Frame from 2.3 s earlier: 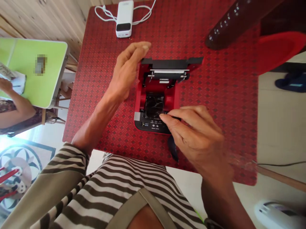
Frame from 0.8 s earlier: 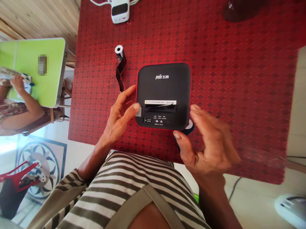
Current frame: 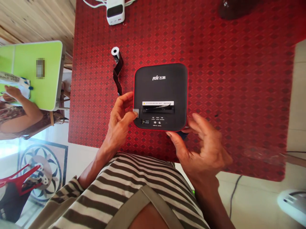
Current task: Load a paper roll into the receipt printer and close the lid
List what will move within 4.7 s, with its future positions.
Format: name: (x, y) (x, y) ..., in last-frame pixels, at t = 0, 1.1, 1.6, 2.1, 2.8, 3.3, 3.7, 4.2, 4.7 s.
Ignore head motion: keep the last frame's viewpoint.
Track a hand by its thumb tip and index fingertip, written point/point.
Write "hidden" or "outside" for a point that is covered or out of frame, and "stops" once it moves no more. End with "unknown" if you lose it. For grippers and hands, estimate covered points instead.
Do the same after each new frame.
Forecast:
black and red receipt printer with hinged lid: (160, 97) (160, 90) (159, 90) (159, 89) (159, 88) (160, 87) (161, 86) (158, 87) (158, 87)
black paper roll with white core: hidden (150, 94) (149, 94) (253, 68) (195, 84) stops
black paper roll with white core: (186, 126) (186, 126) (186, 126) (186, 126) (186, 126) (186, 126) (212, 121) (138, 99) (146, 99)
right hand: (168, 128)/(195, 108) (157, 94)/(152, 96) (156, 94)/(153, 95) (228, 78)/(233, 70) (183, 87)/(192, 82) (184, 127)/(183, 113) (199, 126)/(201, 110) (165, 99)/(156, 102) (150, 95)/(153, 97)

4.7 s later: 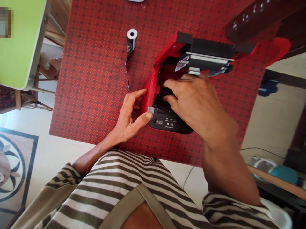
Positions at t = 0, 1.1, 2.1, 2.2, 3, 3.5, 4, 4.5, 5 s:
black and red receipt printer with hinged lid: (178, 88) (179, 88) (179, 97) (180, 98) (175, 98) (175, 98) (176, 89) (177, 88) (177, 86)
black paper roll with white core: (165, 97) (176, 102) hidden hidden hidden hidden (168, 99) (164, 95) (170, 93)
left hand: (150, 116)/(148, 92) (190, 16)/(173, 31) (156, 102)/(151, 77) (158, 101)/(151, 77) (151, 109)/(147, 91) (151, 107)/(145, 88) (147, 109)/(143, 91) (148, 111)/(144, 92) (149, 111)/(145, 90)
right hand: (156, 93)/(160, 96) (175, 116)/(163, 119) (177, 122)/(190, 102) (177, 122)/(192, 101) (165, 133)/(189, 114) (169, 131)/(193, 114) (196, 133)/(219, 111) (162, 94)/(158, 95) (168, 96)/(163, 96)

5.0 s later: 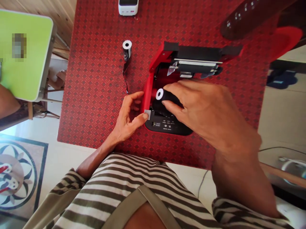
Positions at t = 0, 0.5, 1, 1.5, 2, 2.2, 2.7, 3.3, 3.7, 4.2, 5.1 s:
black and red receipt printer with hinged lid: (173, 89) (173, 90) (173, 90) (172, 92) (173, 91) (173, 91) (170, 93) (172, 93) (172, 91) (170, 91) (174, 101)
black paper roll with white core: (205, 90) (205, 90) (205, 90) (202, 90) outside (269, 133) (165, 98) (164, 99) (165, 102) (169, 102) hidden
black paper roll with white core: (166, 97) (224, 115) (194, 117) (196, 119) stops
left hand: (148, 115)/(144, 95) (142, 115)/(142, 94) (140, 114)/(143, 93) (141, 114)/(144, 93) (142, 116)/(143, 94) (143, 115)/(143, 94) (147, 118)/(145, 96) (146, 117)/(145, 95) (146, 117)/(142, 95) (163, 22)/(157, 43) (154, 105)/(150, 80)
right hand: (166, 99)/(161, 99) (205, 113)/(213, 107) (181, 123)/(183, 110) (182, 96)/(194, 83) (301, 110)/(289, 90) (233, 128)/(212, 106) (168, 103)/(159, 97) (162, 97)/(157, 101) (177, 115)/(152, 106) (176, 120)/(159, 119) (181, 120)/(186, 105)

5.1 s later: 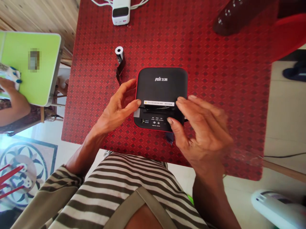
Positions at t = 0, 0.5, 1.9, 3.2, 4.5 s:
black and red receipt printer with hinged lid: (161, 99) (162, 99) (160, 90) stops
black paper roll with white core: hidden hidden (156, 100) (155, 92) (195, 90)
left hand: (142, 103)/(140, 81) (140, 104)/(139, 84) (139, 111)/(136, 94) (137, 117)/(128, 88) (133, 115)/(131, 89)
right hand: (170, 117)/(170, 101) (168, 125)/(177, 100) (189, 121)/(194, 103) (154, 92)/(149, 92) (184, 100)/(197, 86)

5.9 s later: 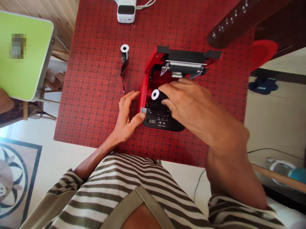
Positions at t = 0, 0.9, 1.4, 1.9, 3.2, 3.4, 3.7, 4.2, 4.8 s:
black and red receipt printer with hinged lid: (167, 90) (168, 91) (169, 91) (171, 99) (167, 100) (166, 99) (166, 100) (167, 91) (168, 91)
left hand: (144, 116)/(140, 94) (142, 115)/(139, 94) (144, 73)/(140, 59) (156, 78)/(151, 64) (146, 110)/(143, 95) (145, 108)/(142, 94) (146, 108)/(141, 94) (145, 110)/(141, 95) (143, 111)/(140, 95)
right hand: (168, 100)/(157, 102) (165, 106)/(152, 100) (166, 111)/(160, 117) (171, 115)/(162, 116) (178, 130)/(199, 110) (176, 131)/(196, 112) (175, 130)/(193, 112) (188, 123)/(201, 103) (155, 94)/(150, 96)

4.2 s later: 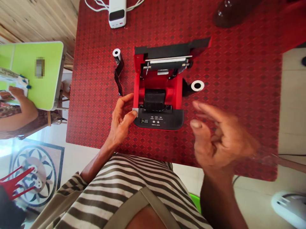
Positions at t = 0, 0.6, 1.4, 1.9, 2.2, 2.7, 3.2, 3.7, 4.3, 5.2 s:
black and red receipt printer with hinged lid: (159, 89) (161, 88) (159, 89) (159, 88) (159, 89) (160, 89) (159, 89) (157, 89) (158, 89) (159, 96)
black paper roll with white core: (196, 87) (196, 87) (196, 87) (196, 87) (196, 87) (260, 84) (156, 96) (156, 96) (149, 98) hidden
black paper roll with white core: (155, 99) (153, 95) (204, 116) (184, 109) (185, 110) (185, 110) hidden hidden hidden hidden
left hand: (137, 111)/(135, 96) (136, 112)/(135, 96) (133, 115)/(134, 95) (132, 114)/(135, 95) (132, 114)/(134, 94) (134, 115)/(133, 94) (136, 114)/(136, 95) (137, 117)/(136, 95) (134, 118)/(134, 96) (142, 92)/(136, 71)
right hand: (185, 121)/(193, 99) (152, 93)/(148, 96) (192, 117)/(198, 108) (177, 118)/(176, 103) (193, 99)/(200, 87) (227, 95)/(230, 78) (159, 102)/(148, 97) (156, 96)/(149, 96) (161, 101)/(139, 97) (166, 117)/(148, 114)

